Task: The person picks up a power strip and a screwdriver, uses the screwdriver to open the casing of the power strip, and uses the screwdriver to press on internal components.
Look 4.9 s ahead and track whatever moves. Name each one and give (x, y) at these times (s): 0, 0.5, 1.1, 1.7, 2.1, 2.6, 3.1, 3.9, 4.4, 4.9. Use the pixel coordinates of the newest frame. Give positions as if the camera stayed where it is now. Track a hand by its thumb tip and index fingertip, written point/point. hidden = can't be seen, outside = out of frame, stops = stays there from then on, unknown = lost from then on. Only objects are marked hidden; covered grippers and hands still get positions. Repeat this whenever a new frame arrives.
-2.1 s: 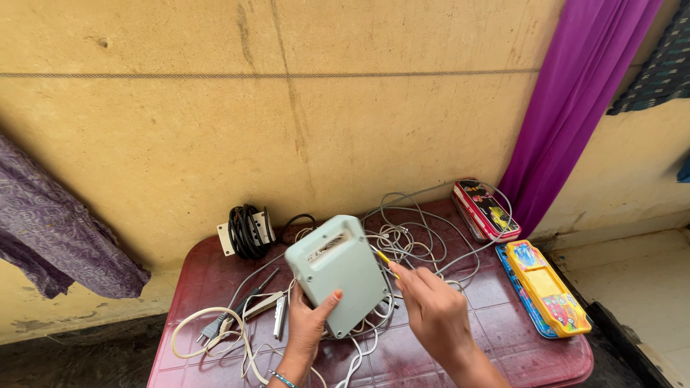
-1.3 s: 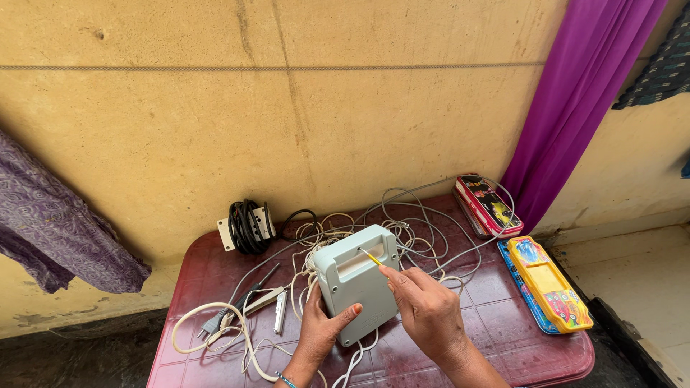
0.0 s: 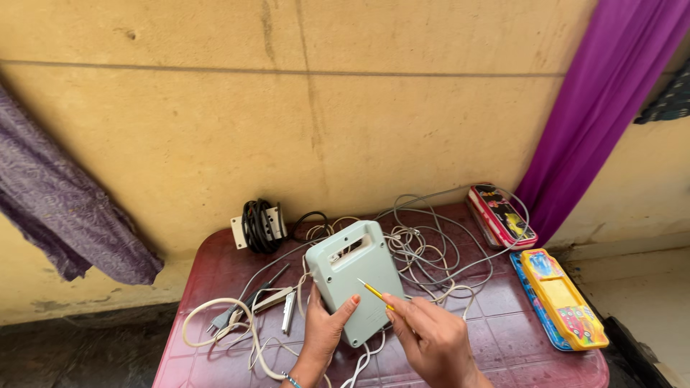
pale green power strip reel with cord: (356, 281) (367, 286) (367, 282) (340, 267) (292, 248) (309, 255) (324, 260) (315, 262) (320, 266) (327, 261)
yellow screwdriver: (379, 295) (368, 303) (374, 308) (354, 331) (400, 288) (395, 290) (386, 284) (369, 294) (372, 302) (391, 260)
left hand: (357, 296)/(338, 275) (369, 306)/(350, 278) (373, 309)/(349, 283) (348, 287)/(325, 264) (282, 263)/(273, 246) (297, 273)/(288, 253) (315, 288)/(304, 259) (301, 278)/(291, 258) (301, 274)/(291, 252) (319, 293)/(309, 268)
right hand: (391, 311)/(388, 293) (379, 317)/(373, 298) (378, 318)/(376, 304) (366, 340)/(362, 324) (399, 294)/(398, 277) (391, 294)/(391, 281) (390, 295)/(388, 281) (375, 317)/(371, 292) (379, 322)/(373, 293) (408, 290)/(394, 264)

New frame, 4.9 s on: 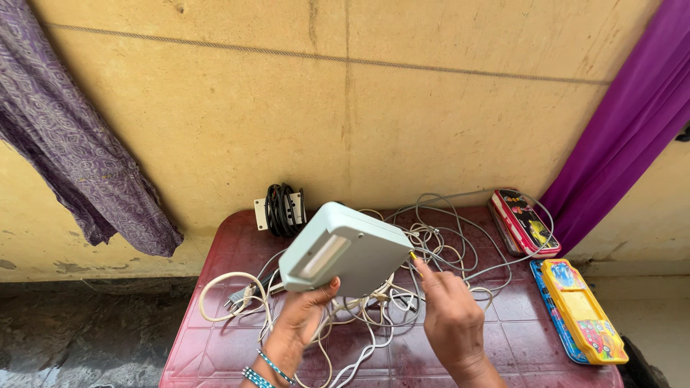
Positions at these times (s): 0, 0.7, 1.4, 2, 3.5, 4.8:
pale green power strip reel with cord: (347, 253) (301, 233) (315, 237) (340, 246) (371, 260) (344, 263)
yellow screwdriver: (414, 259) (417, 278) (381, 299) (383, 295) (427, 298) (435, 268)
left hand: (338, 284)/(329, 259) (297, 261)/(285, 240) (303, 262)/(303, 247) (337, 276)/(327, 256) (348, 289)/(350, 269) (323, 273)/(321, 258)
right hand: (429, 290)/(418, 262) (414, 289)/(411, 295) (385, 312)/(384, 289) (386, 307)/(385, 287) (400, 298)/(406, 274) (431, 276)/(432, 256)

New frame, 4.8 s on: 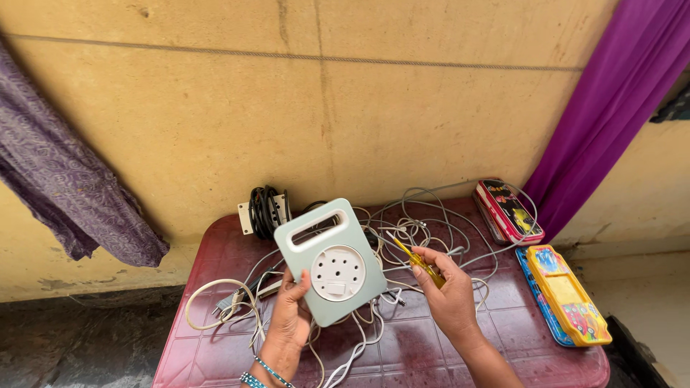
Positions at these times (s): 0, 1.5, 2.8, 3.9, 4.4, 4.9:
pale green power strip reel with cord: (330, 262) (255, 247) (266, 249) (284, 257) (240, 242) (196, 238)
yellow screwdriver: (418, 262) (413, 276) (453, 260) (387, 299) (441, 266) (434, 274)
left hand: (308, 273)/(306, 258) (212, 253)/(235, 235) (229, 257)/(239, 233) (247, 261)/(258, 237) (200, 251)/(213, 233) (153, 252)/(172, 231)
right hand: (414, 270)/(415, 250) (401, 287)/(395, 284) (467, 268)/(457, 260) (381, 293)/(381, 288) (432, 266)/(432, 258) (467, 253)/(468, 248)

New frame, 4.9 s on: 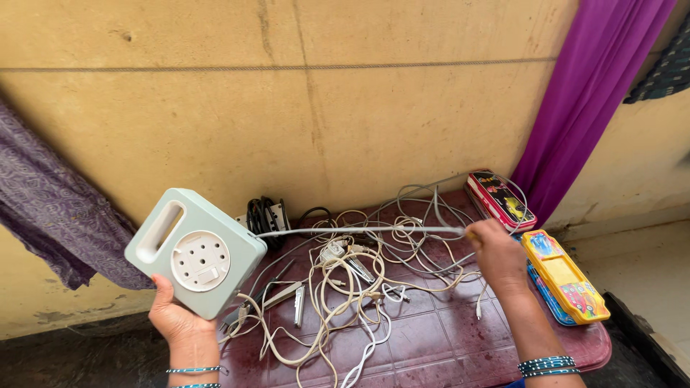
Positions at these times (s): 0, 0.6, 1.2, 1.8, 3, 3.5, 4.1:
pale green power strip reel with cord: (196, 253) (268, 250) (312, 261) (339, 275) (325, 272) (340, 262) (332, 258)
yellow screwdriver: (435, 266) (429, 275) (413, 267) (363, 289) (352, 310) (352, 300) (398, 270)
left hand: (155, 271)/(172, 249) (239, 260)/(250, 247) (291, 268)/(283, 245) (324, 282)/(314, 255) (292, 267)/(296, 253) (316, 274)/(316, 265) (308, 272)/(309, 258)
right hand: (465, 242)/(465, 237) (429, 279)/(436, 258) (411, 274)/(411, 253) (377, 306)/(365, 288) (377, 319)/(357, 307) (363, 315)/(354, 297) (403, 281)/(397, 257)

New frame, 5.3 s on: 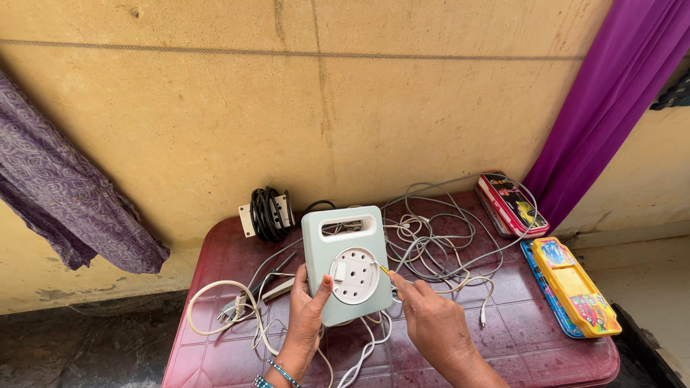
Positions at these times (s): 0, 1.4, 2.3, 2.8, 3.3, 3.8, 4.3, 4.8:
pale green power strip reel with cord: (347, 265) (355, 266) (352, 260) (333, 258) (345, 263) (350, 264) (361, 263) (333, 261)
yellow screwdriver: (387, 273) (352, 303) (352, 297) (388, 279) (352, 301) (352, 300) (366, 284) (377, 286)
left hand: (330, 275)/(325, 262) (322, 274)/(330, 268) (330, 275)/(329, 265) (305, 266)/(309, 254) (313, 269)/(321, 262) (333, 275)/(330, 267) (340, 278)/(335, 262) (305, 264)/(307, 250)
right hand: (402, 299)/(390, 267) (374, 332)/(358, 303) (372, 321)/(360, 294) (402, 292)/(392, 269) (370, 326)/(357, 302) (374, 329)/(357, 302) (380, 304)/(370, 279) (408, 294)/(387, 278)

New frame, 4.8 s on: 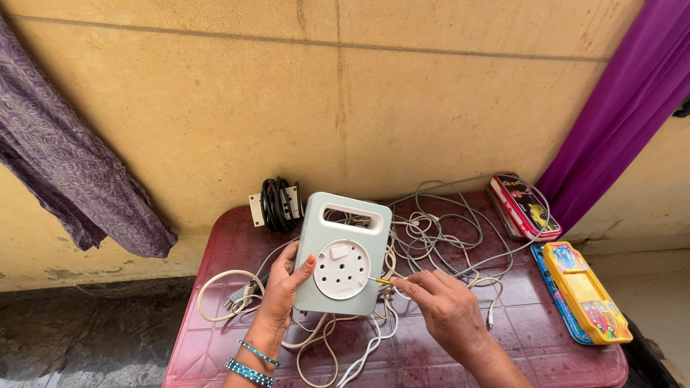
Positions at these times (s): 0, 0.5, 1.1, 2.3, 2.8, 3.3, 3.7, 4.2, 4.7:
pale green power strip reel with cord: (342, 254) (356, 270) (354, 260) (384, 244) (389, 249) (431, 227) (438, 234) (406, 238) (458, 224)
yellow screwdriver: (386, 282) (386, 303) (379, 307) (443, 270) (427, 274) (438, 239) (451, 240) (476, 240) (482, 265)
left hand: (314, 256)/(316, 242) (334, 274)/(333, 254) (330, 265)/(332, 254) (367, 254)/(354, 242) (374, 260)/(358, 246) (427, 229)/(393, 218) (445, 248)/(405, 225) (372, 239)/(358, 226) (398, 271)/(389, 238)
right hand: (417, 292)/(397, 275) (419, 306)/(393, 298) (406, 306)/(389, 296) (449, 277)/(450, 267) (428, 282)/(422, 264) (442, 274)/(439, 242) (456, 276)/(456, 237) (478, 249)/(463, 243) (484, 245)/(471, 243)

